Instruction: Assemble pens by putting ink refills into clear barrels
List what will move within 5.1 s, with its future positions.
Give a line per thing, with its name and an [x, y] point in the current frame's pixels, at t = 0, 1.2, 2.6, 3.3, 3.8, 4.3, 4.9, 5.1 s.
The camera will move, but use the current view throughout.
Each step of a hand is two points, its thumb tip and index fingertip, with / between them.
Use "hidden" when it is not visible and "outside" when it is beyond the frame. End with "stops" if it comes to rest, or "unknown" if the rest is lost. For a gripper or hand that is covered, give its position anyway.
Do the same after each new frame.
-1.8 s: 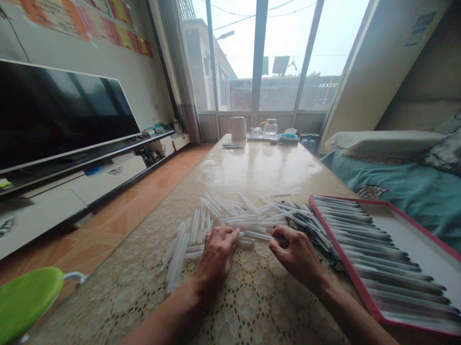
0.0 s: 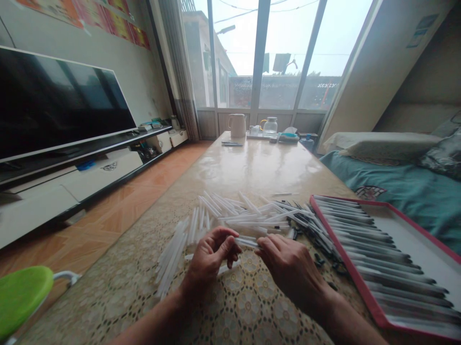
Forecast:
clear pen with black tip: [249, 243] [409, 282] hidden hidden hidden hidden hidden hidden
clear pen barrel: [225, 267] [225, 267] [249, 251] [229, 244] [216, 234] [217, 235] [220, 234] [225, 236]
thin ink refill: hidden hidden hidden [301, 219] [269, 236] [258, 238] hidden hidden
left hand: [236, 239]/[237, 238] [230, 236]/[228, 225] [242, 255]/[242, 258] [233, 238]/[229, 243] [218, 232]/[217, 236] [221, 234]/[219, 234] [220, 238]/[221, 234] [224, 238]/[222, 235]
right hand: [259, 251]/[262, 256] [400, 278]/[391, 275] [280, 234]/[276, 235] [318, 227]/[318, 229] [291, 241]/[288, 245] [282, 243]/[279, 247] [304, 245]/[304, 249] [316, 258]/[313, 259]

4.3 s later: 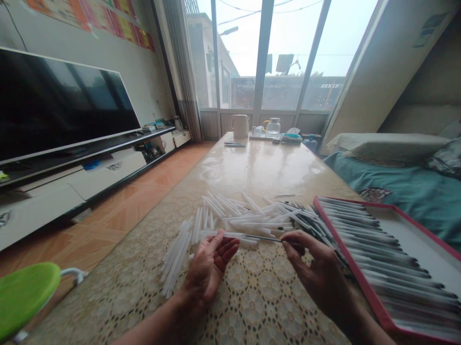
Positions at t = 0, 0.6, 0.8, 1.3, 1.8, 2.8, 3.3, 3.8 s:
clear pen barrel: [222, 235] [225, 234] [230, 235] [233, 240] [236, 244] stops
black pen tip: hidden hidden [317, 259] [273, 246] [265, 250] stops
left hand: [226, 234]/[223, 234] [224, 238]/[225, 233] [228, 238]/[227, 235] [238, 240]/[233, 238] [242, 243]/[238, 242] [245, 244]/[242, 245] stops
right hand: [286, 244]/[284, 248] [308, 246]/[308, 250] [320, 260]/[317, 260] [274, 249]/[273, 251] [264, 254]/[265, 250] [266, 249]/[267, 262] [268, 248]/[268, 265] [266, 250]/[266, 258]

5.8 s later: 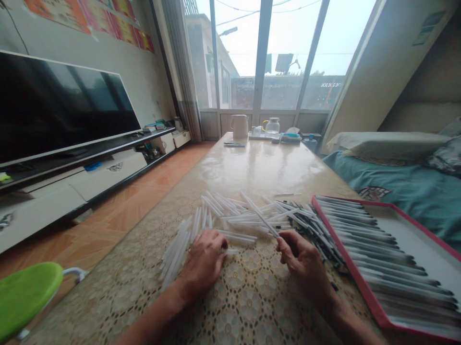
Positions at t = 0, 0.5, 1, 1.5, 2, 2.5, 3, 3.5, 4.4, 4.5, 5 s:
clear pen barrel: [261, 216] [278, 223] [281, 220] [284, 218] [287, 222] [283, 221] [282, 223] [268, 230] [258, 245] stops
black pen tip: [279, 238] [284, 236] [289, 234] [294, 233] [303, 246] [301, 247] [301, 248] hidden hidden hidden hidden
small clear end cap: hidden hidden hidden hidden [261, 221] [251, 248] [250, 250] [233, 236] [236, 239] stops
left hand: [224, 254]/[229, 252] [236, 260]/[250, 249] unknown
right hand: [278, 239]/[275, 242] [286, 235]/[285, 239] [289, 233]/[287, 238] [293, 227]/[289, 235] [294, 228]/[289, 234] [291, 230]/[288, 235] [290, 231]/[287, 236] [280, 239]/[279, 247] [278, 254]/[279, 262] stops

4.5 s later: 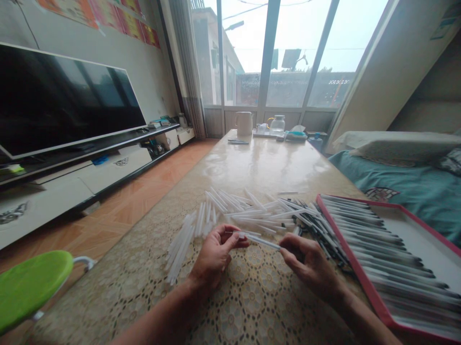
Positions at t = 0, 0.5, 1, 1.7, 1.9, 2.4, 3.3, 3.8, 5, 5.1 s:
clear pen barrel: [261, 241] [261, 242] [260, 244] [260, 246] [260, 248] [264, 250] [419, 285] hidden hidden hidden
left hand: [244, 231]/[239, 234] [246, 234]/[242, 235] [249, 236]/[244, 238] [250, 241]/[247, 240] [251, 243]/[249, 242] [256, 245]/[254, 241] [251, 240]/[250, 239] [252, 242]/[252, 243] [244, 233]/[247, 236] [242, 232]/[244, 235]
right hand: [281, 250]/[282, 259] [279, 249]/[279, 257] [278, 246]/[276, 256] [271, 254]/[275, 259] [271, 254]/[275, 264] [274, 254]/[275, 269] [424, 292]/[414, 280] [373, 259]/[365, 257] [314, 227]/[311, 224] [318, 229]/[316, 226]

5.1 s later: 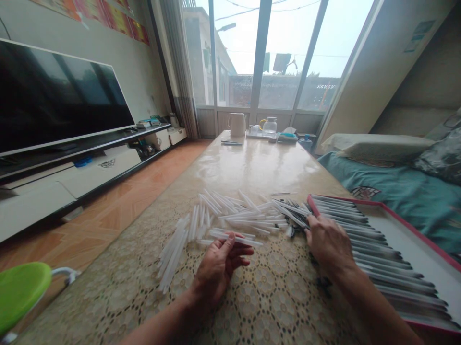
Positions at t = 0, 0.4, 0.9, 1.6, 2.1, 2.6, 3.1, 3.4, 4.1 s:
clear pen barrel: [237, 239] [228, 234] [213, 229] [219, 230] [234, 237] stops
thin ink refill: [292, 216] [286, 214] [263, 229] [259, 235] [257, 236] hidden hidden hidden hidden
black pen tip: hidden hidden hidden hidden hidden [293, 229] [287, 233] [278, 232] [261, 242]
left hand: [236, 235]/[239, 238] [228, 231]/[226, 233] [216, 226]/[219, 229] [222, 228]/[219, 228] [232, 236]/[233, 235] [230, 236]/[234, 235] [236, 236]/[236, 238] stops
right hand: [310, 228]/[308, 226] [303, 224]/[301, 225] [288, 235]/[284, 237] [284, 236]/[283, 241] [277, 235]/[271, 235] [296, 236]/[292, 235] [291, 238]/[284, 238] [279, 235]/[278, 238] [259, 246]/[261, 245]

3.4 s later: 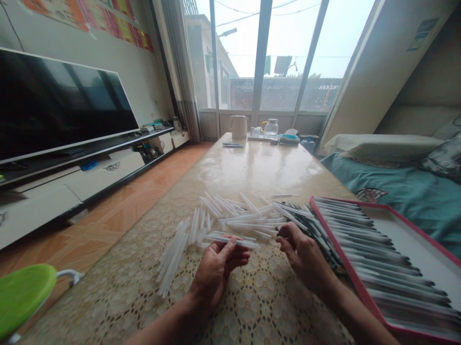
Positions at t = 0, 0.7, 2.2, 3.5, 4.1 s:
clear pen barrel: [233, 241] [233, 242] [234, 243] [234, 245] [251, 230]
black pen tip: [279, 236] [261, 246] [261, 250] [255, 255] [268, 245]
left hand: [239, 239]/[239, 241] [239, 240]/[239, 241] [241, 241]/[242, 243] [247, 246]/[246, 249] [204, 235]/[205, 232]
right hand: [280, 239]/[279, 241] [259, 250]/[261, 249] [262, 248]/[264, 263] [258, 257]/[254, 261] [266, 246]/[265, 253]

